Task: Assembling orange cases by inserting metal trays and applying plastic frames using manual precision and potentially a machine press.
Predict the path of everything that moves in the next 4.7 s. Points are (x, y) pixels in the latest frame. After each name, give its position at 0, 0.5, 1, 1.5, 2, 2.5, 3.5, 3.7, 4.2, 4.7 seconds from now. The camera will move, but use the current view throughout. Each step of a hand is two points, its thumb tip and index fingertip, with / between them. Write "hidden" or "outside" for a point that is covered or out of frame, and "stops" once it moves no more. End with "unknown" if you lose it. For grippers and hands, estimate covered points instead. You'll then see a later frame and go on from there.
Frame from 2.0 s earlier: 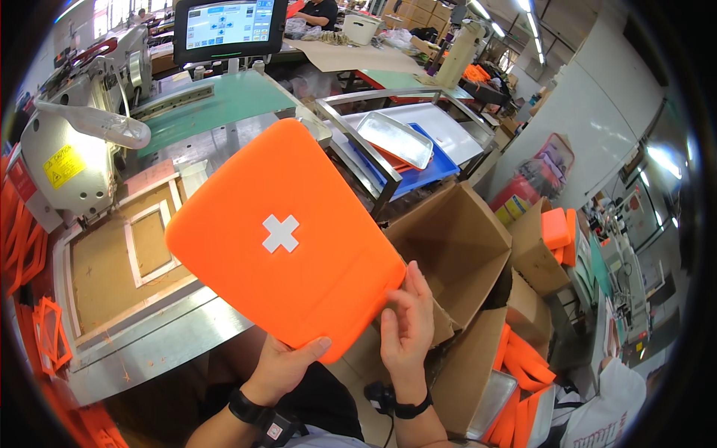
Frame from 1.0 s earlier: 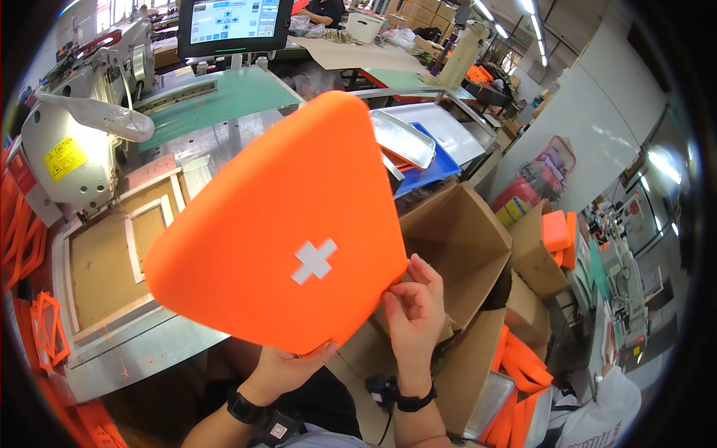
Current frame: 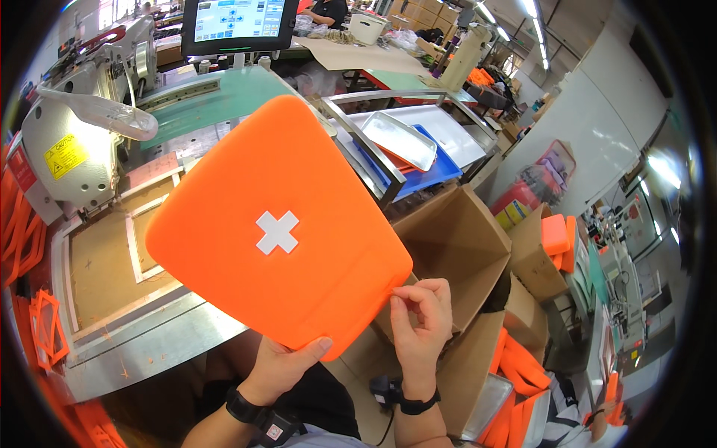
orange case shell with white cross: (279, 230) (270, 228) (270, 230) (281, 235) (281, 237) (274, 236) (276, 244) (276, 243) (284, 246) (284, 250)
left hand: (326, 341)/(323, 314) (323, 335)/(320, 308) (325, 336)/(320, 308) (331, 341)/(327, 312) (330, 334)/(328, 310) (330, 331)/(334, 317) (313, 330)/(311, 303) (312, 329)/(308, 301) (312, 329)/(311, 302) (299, 334)/(306, 304)
right hand: (395, 300)/(398, 290) (379, 331)/(366, 315) (372, 333)/(363, 320) (368, 321)/(373, 316) (377, 327)/(379, 332) (323, 322)/(329, 315) (403, 308)/(398, 304) (382, 316)/(381, 299) (379, 398)/(330, 339) (388, 328)/(381, 308)

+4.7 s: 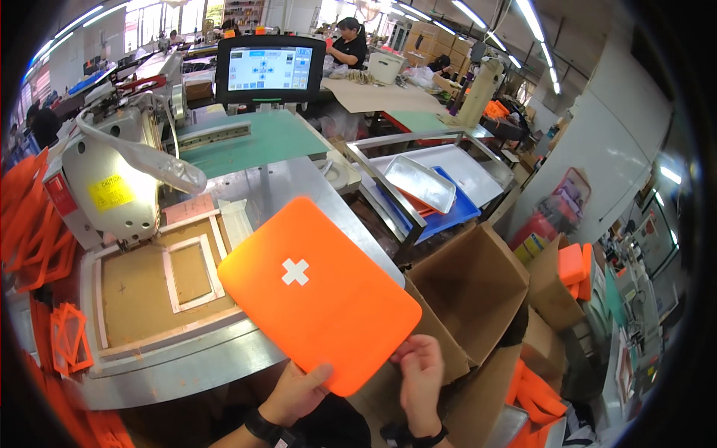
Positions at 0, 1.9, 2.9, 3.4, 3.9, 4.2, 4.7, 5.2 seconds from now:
orange case shell with white cross: (318, 293) (408, 178) (394, 184) stops
small orange frame with clear window: (68, 335) (68, 335) (68, 335) (78, 334) (129, 366) (141, 386) (148, 398) (115, 410)
left hand: (325, 366)/(332, 340) (154, 381)/(152, 368) unknown
right hand: (407, 361)/(402, 344) (400, 202)/(402, 205) (241, 379)/(230, 376) (195, 389)/(186, 385) (132, 351)/(133, 353) (137, 365)/(142, 372) (136, 340)/(155, 351) (193, 329)/(212, 350)

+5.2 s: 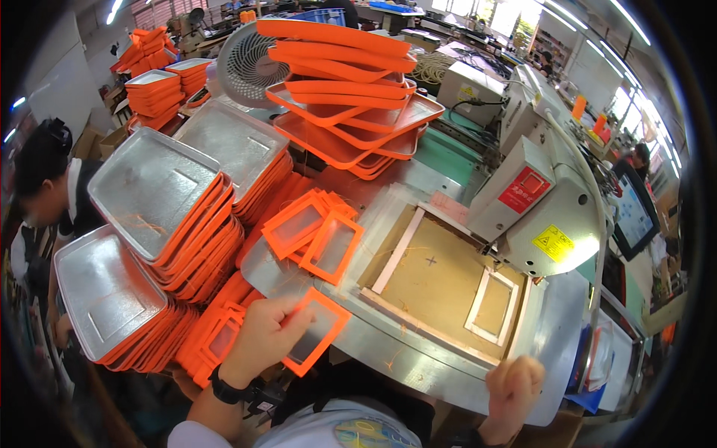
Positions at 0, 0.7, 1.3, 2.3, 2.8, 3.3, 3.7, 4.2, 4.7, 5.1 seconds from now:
small orange frame with clear window: (310, 332) (362, 371) (363, 371) (368, 373) (367, 376) (370, 373) (375, 376) (372, 379) (377, 376) (379, 375)
left hand: (319, 320)/(320, 324) (367, 354)/(378, 350) (366, 357)/(375, 349) (370, 357)/(381, 350) (375, 365)/(386, 352) (379, 358)/(391, 346) (377, 364)/(387, 354) (382, 366)/(394, 350) (387, 366)/(400, 349) (390, 366)/(397, 352)
right hand: (506, 375)/(490, 390) (404, 349)/(408, 345) (400, 356)/(407, 347) (413, 348)/(419, 346) (402, 354)/(407, 348) (407, 356)/(410, 351) (418, 347)/(428, 347) (402, 355)/(408, 355) (401, 355)/(411, 350) (401, 370)/(405, 368)

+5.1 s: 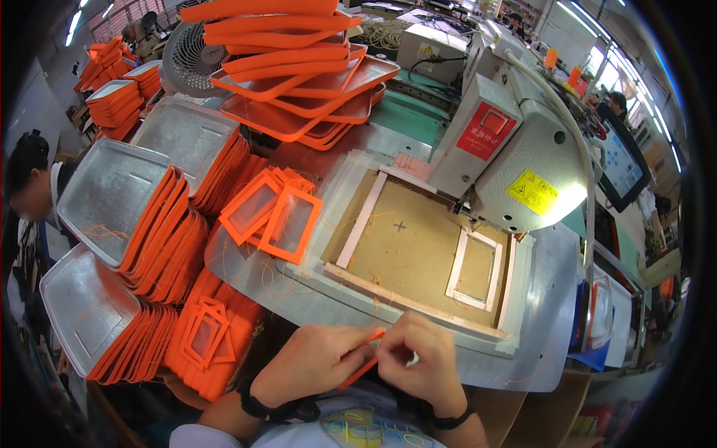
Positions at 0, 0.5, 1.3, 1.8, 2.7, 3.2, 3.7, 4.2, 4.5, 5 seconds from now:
small orange frame with clear window: (361, 357) (321, 349) (308, 331) (322, 343) (321, 342) (325, 345) (326, 348) (320, 339) (325, 346) (328, 347)
left hand: (369, 346)/(376, 330) (343, 326)/(339, 358) (331, 301)/(322, 342) (347, 309)/(340, 351) (350, 311)/(336, 353) (352, 315)/(340, 354) (355, 319)/(344, 356) (349, 309)/(336, 346) (356, 315)/(345, 349) (359, 322)/(346, 355)
right hand: (382, 351)/(384, 348) (375, 332)/(372, 316) (374, 340)/(376, 338) (375, 322)/(378, 316) (388, 320)/(395, 320) (386, 321)/(390, 321) (377, 329)/(387, 323) (372, 360)/(378, 363) (369, 333)/(380, 326) (385, 328)/(393, 325)

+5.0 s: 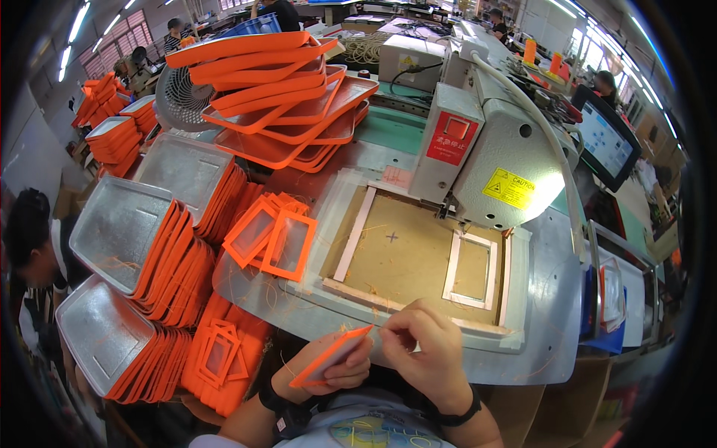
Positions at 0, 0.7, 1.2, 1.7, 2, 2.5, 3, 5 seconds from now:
small orange frame with clear window: (330, 356) (332, 348) (358, 334) (367, 343) (366, 345) (361, 340) (369, 345) (347, 310)
left hand: (358, 330)/(348, 362) (338, 313)/(343, 341) (348, 325)/(357, 319) (365, 326)/(378, 321) (366, 328)/(378, 324) (359, 323)/(373, 317) (368, 331)/(379, 322) (330, 302)/(343, 287)
right hand: (381, 334)/(387, 330) (402, 324)/(406, 325) (386, 327)/(385, 319) (396, 324)/(393, 322) (398, 317)/(398, 309) (417, 315)/(420, 318) (397, 322)/(399, 315) (404, 319)/(396, 321)

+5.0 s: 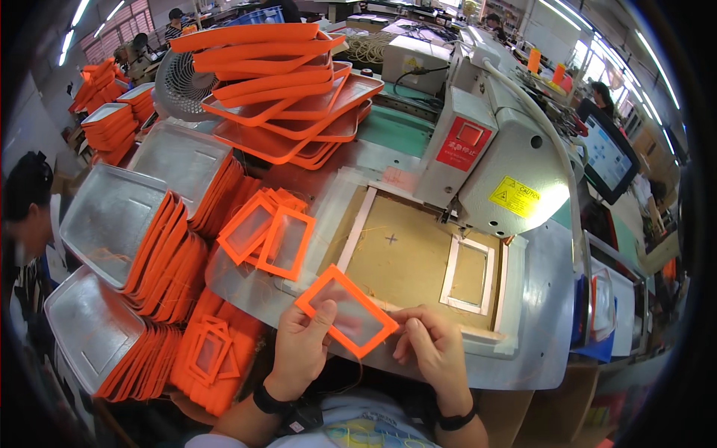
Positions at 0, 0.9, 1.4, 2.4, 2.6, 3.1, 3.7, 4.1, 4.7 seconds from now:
small orange frame with clear window: (346, 311) (361, 338) (341, 317) (336, 309) (340, 313) (341, 314) (329, 305) stops
left hand: (330, 302)/(343, 287) (372, 339)/(383, 320) (345, 318)/(359, 304) (339, 308)/(355, 296) (345, 311)/(359, 299) (349, 314)/(360, 296) (331, 303)/(348, 290) (330, 299)/(344, 279) (310, 313)/(334, 273)
right hand: (404, 322)/(395, 324) (398, 321)/(401, 320) (419, 330)/(424, 338) (390, 336)/(394, 334) (381, 333)/(387, 329) (386, 329)/(389, 329) (372, 342)/(382, 341) (366, 373)/(373, 372) (375, 351)/(370, 345)

